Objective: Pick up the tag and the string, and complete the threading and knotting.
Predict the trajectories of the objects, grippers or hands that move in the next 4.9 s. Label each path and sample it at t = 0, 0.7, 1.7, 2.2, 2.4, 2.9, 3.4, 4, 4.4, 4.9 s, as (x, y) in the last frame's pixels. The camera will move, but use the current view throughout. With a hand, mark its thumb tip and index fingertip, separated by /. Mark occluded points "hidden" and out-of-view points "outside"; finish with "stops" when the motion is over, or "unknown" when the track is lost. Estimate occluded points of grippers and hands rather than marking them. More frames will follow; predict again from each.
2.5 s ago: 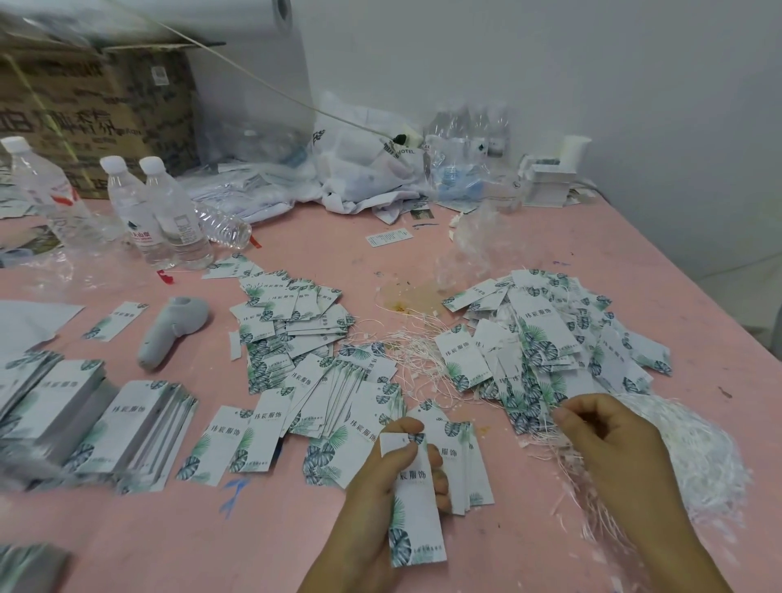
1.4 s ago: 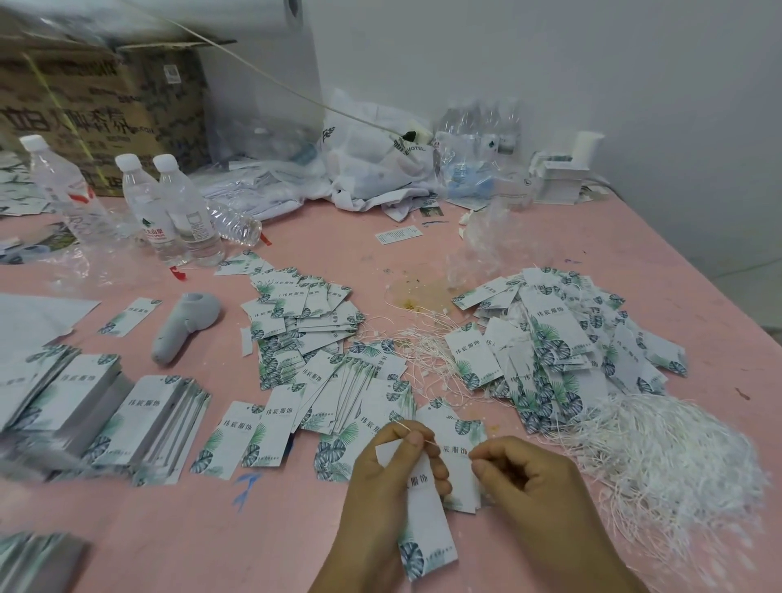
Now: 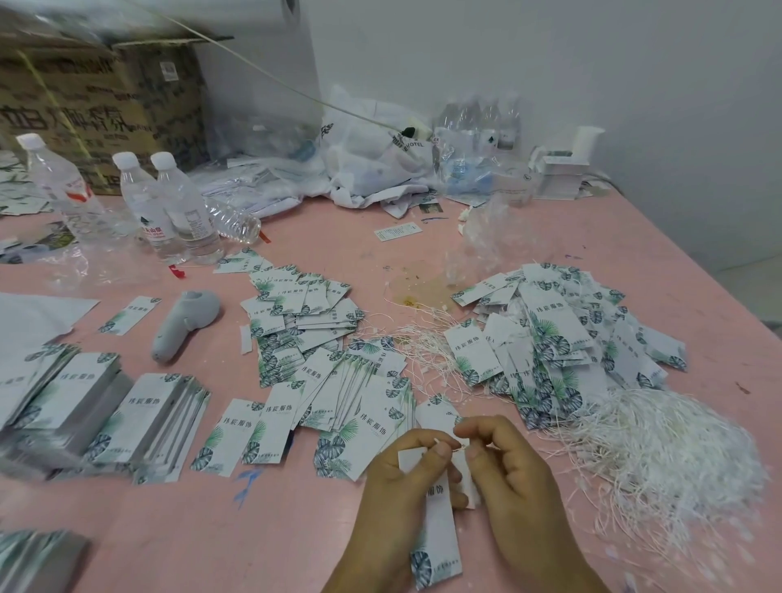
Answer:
long leaf-print tag: (434, 520) (438, 506) (447, 505) (451, 512) (451, 492) (455, 505) (453, 519) (480, 481) (475, 505) (452, 479)
short leaf-print tag: hidden hidden (415, 458) (416, 460) (417, 494) (416, 494) (418, 492) (406, 478) (419, 487) (396, 474)
white tag string: (459, 446) (459, 449) (483, 456) (483, 456) (488, 457) (486, 459) (485, 464) (465, 425) (448, 446) (442, 449)
left hand: (452, 448)/(453, 448) (447, 470)/(454, 435) (462, 464)/(441, 430) (459, 468)/(447, 431) (437, 466)/(450, 436) (437, 457)/(451, 435) (463, 460)/(450, 435) (424, 433)/(414, 416) (447, 443)/(432, 421) (411, 442)/(400, 408)
right hand: (468, 444)/(452, 433) (452, 452)/(453, 457) (449, 450)/(458, 436) (450, 450)/(457, 446) (456, 450)/(464, 448) (452, 457)/(460, 461) (451, 462)/(461, 469) (508, 424)/(503, 420) (471, 435)/(449, 428) (522, 401)/(510, 399)

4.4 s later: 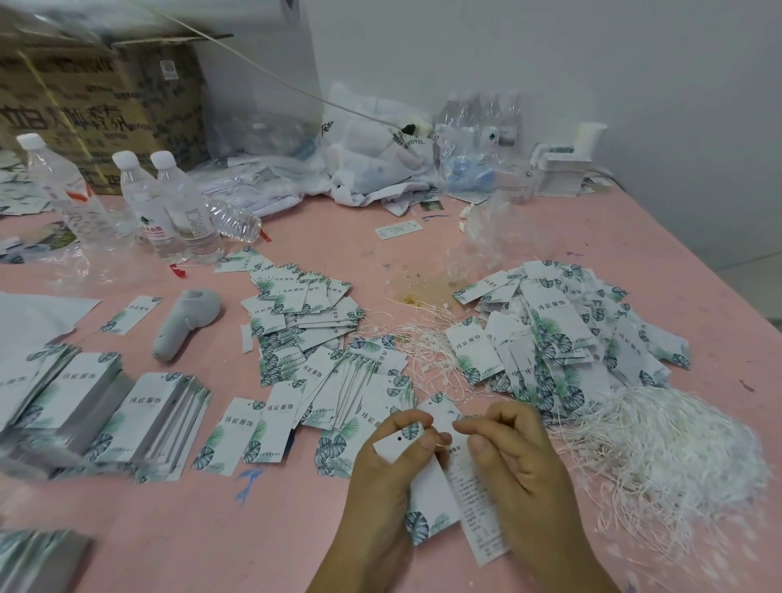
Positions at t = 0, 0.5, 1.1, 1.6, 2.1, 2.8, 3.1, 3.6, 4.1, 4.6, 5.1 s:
long leaf-print tag: (477, 504) (453, 478) (471, 468) (465, 487) hidden hidden hidden hidden (464, 445) (458, 473) (421, 473)
short leaf-print tag: (420, 485) (397, 473) (430, 489) (430, 489) (444, 477) (448, 476) (457, 492) (456, 492) (429, 491) (439, 473) (410, 477)
white tag string: (450, 445) (443, 448) (456, 454) (481, 457) (481, 459) (483, 456) (488, 453) (480, 458) (449, 431) (462, 435) (445, 436)
left hand: (448, 442)/(433, 420) (412, 441)/(401, 407) (458, 450)/(444, 428) (432, 470)/(427, 424) (471, 465)/(452, 454) (468, 477)/(468, 455) (462, 465)/(465, 454) (460, 449)/(461, 450) (404, 423)/(419, 438) (374, 412)/(382, 413) (395, 416)/(399, 422)
right hand: (473, 434)/(451, 427) (523, 399)/(511, 397) (448, 458)/(446, 449) (460, 458)/(460, 454) (457, 462)/(457, 451) (458, 455)/(460, 448) (456, 450)/(462, 452) (456, 455)/(459, 457) (505, 426)/(485, 407) (555, 416)/(505, 397) (498, 430)/(472, 410)

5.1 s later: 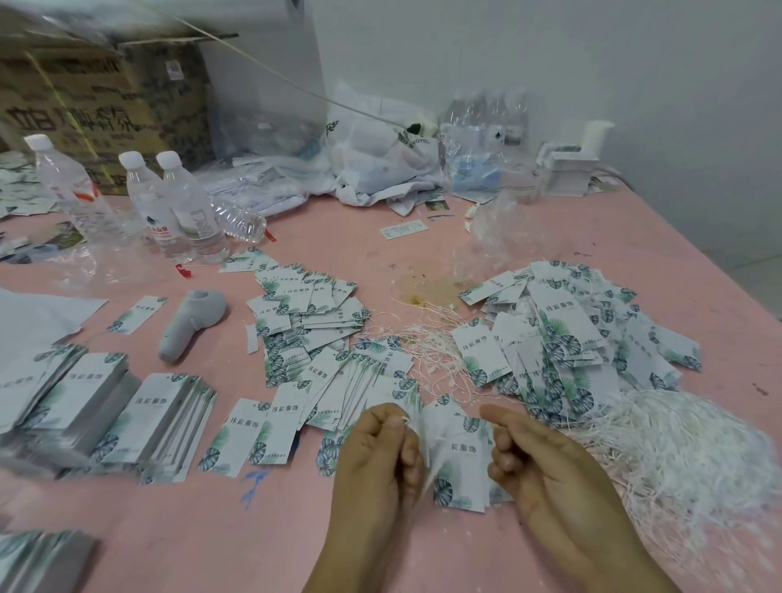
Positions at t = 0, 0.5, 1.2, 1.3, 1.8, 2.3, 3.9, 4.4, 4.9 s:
long leaf-print tag: (428, 477) (470, 499) (469, 511) (469, 511) (473, 509) (471, 512) hidden hidden (452, 504)
short leaf-print tag: (417, 481) hidden hidden hidden hidden hidden hidden hidden (433, 486)
white tag string: (452, 439) (470, 442) (474, 458) (474, 458) (474, 461) (473, 461) hidden hidden (382, 434)
left hand: (401, 418)/(406, 425) (460, 461)/(461, 438) (465, 462)/(475, 467) (467, 462)/(477, 470) (471, 471)/(481, 480) (464, 473)/(483, 492) unknown
right hand: (507, 434)/(480, 413) (506, 431)/(505, 415) (479, 457)/(472, 447) (476, 458)/(470, 450) (474, 459)/(468, 449) (471, 462)/(465, 456) unknown

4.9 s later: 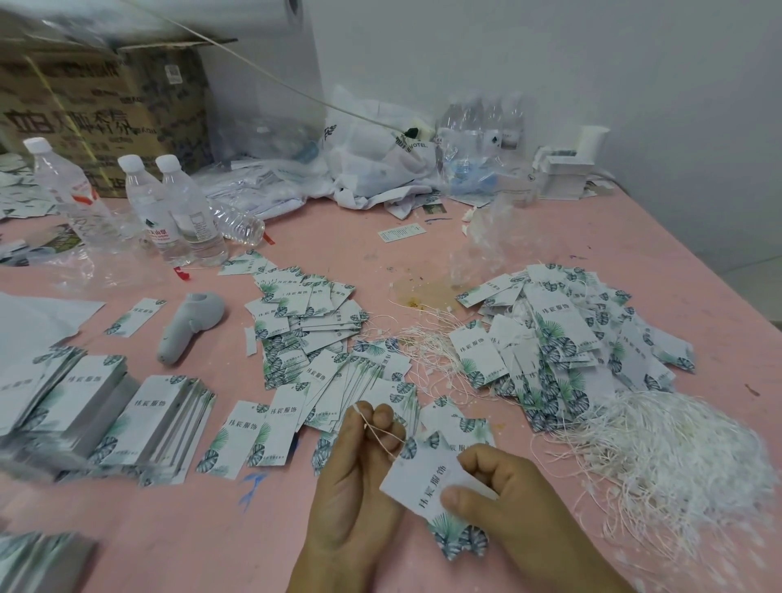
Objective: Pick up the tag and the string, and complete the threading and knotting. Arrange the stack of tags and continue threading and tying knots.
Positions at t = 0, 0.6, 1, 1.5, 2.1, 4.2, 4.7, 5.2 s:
long leaf-print tag: (450, 504) (465, 459) (535, 398) hidden hidden hidden hidden hidden
short leaf-print tag: (431, 487) (461, 452) (531, 390) hidden hidden hidden hidden hidden
fanned pile of long tags: (347, 397) (347, 397) (347, 397) (347, 397) (347, 406) (367, 414) (376, 408) (376, 408)
small stack of short tags: (458, 430) (458, 430) (458, 430) (458, 430) (456, 454) hidden (454, 412) (454, 412)
short leaf-print tag: hidden hidden hidden (461, 470) (459, 464) hidden hidden (449, 493)
long leaf-print tag: hidden hidden hidden hidden hidden (370, 435) (348, 461) (479, 371)
left hand: (370, 408)/(375, 413) (449, 452)/(452, 445) (439, 452)/(450, 439) (400, 439)/(418, 429) (371, 441)/(344, 416) unknown
right hand: (440, 497)/(435, 477) (469, 465)/(451, 435) (535, 402)/(532, 378) (530, 365)/(522, 335) (441, 475)/(461, 411) (374, 425)/(366, 381) (371, 433)/(372, 435) (455, 394)/(449, 404)

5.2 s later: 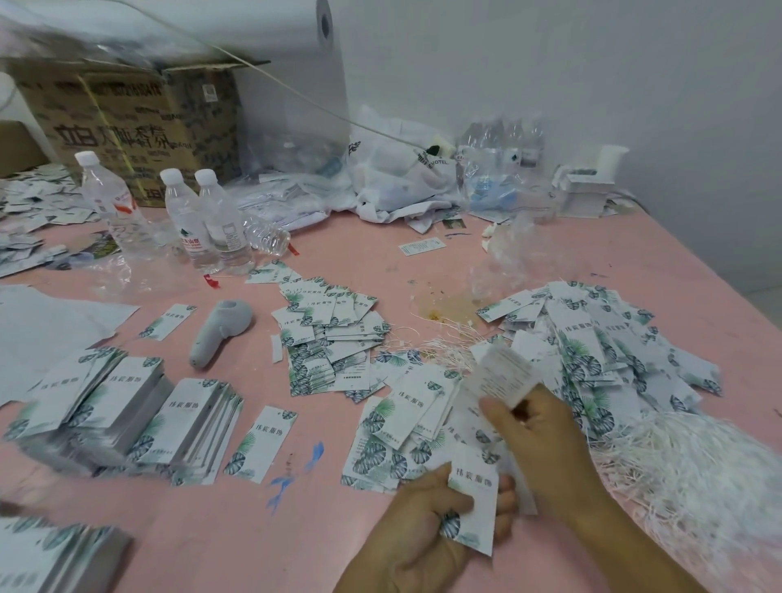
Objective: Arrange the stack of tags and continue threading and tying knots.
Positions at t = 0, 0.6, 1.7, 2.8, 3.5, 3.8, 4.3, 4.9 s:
short leaf-print tag: (472, 506) (471, 492) (468, 467) (453, 462) (454, 466) (464, 470) (468, 476) (462, 482)
long leaf-print tag: (503, 385) (471, 483) (484, 493) (481, 493) (481, 490) (486, 494) (489, 498) (509, 525)
white tag string: hidden hidden (591, 449) (511, 453) (535, 545) (537, 546) (539, 546) (511, 445)
left hand: (488, 517)/(510, 476) (465, 466)/(509, 475) (477, 470)/(488, 424) (478, 470)/(476, 425) (486, 471)/(480, 429) (505, 476)/(497, 433) (509, 480)/(500, 436) (502, 485)/(507, 455)
right hand: (480, 407)/(474, 416) (491, 484)/(457, 455) (584, 437)/(583, 442) (496, 444)/(490, 447) (489, 448)/(488, 464) (493, 442)/(501, 476) (498, 449)/(512, 479) (502, 460)/(512, 468)

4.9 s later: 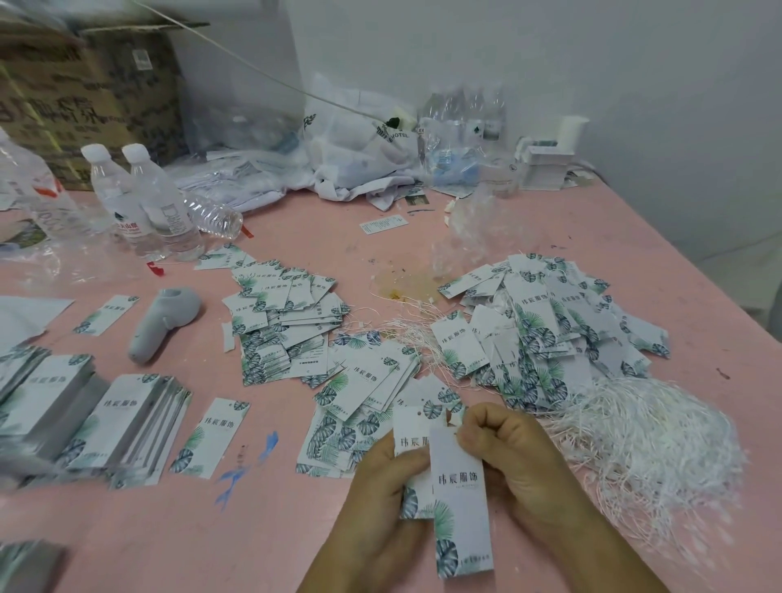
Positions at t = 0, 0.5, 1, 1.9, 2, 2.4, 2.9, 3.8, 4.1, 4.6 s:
short leaf-print tag: (414, 462) (409, 450) (399, 451) (426, 454) (429, 452) (432, 456) (438, 460) (441, 482) (446, 483) (458, 479)
long leaf-print tag: (461, 501) (453, 518) (494, 525) (441, 527) (445, 533) (468, 547) (469, 534) (445, 505) (452, 502) (457, 497)
white tag string: (462, 422) (470, 476) (476, 463) (457, 458) (460, 457) (455, 434) (443, 430) (465, 444) (487, 449) (497, 429)
left hand: (453, 462)/(461, 431) (461, 458)/(446, 436) (439, 440)/(430, 427) (437, 458)/(443, 432) (447, 455)/(450, 440) (459, 461)/(457, 430) (446, 437)/(439, 429) (386, 417)/(388, 419) (401, 424)/(406, 417) (432, 438)/(421, 413)
right hand: (451, 438)/(463, 445) (444, 452)/(455, 456) (464, 429)/(463, 446) (445, 431)/(445, 438) (440, 429)/(442, 433) (443, 435)/(442, 431) (440, 436)/(442, 438) (507, 464)/(494, 454) (515, 441)/(508, 449) (552, 415)/(524, 411)

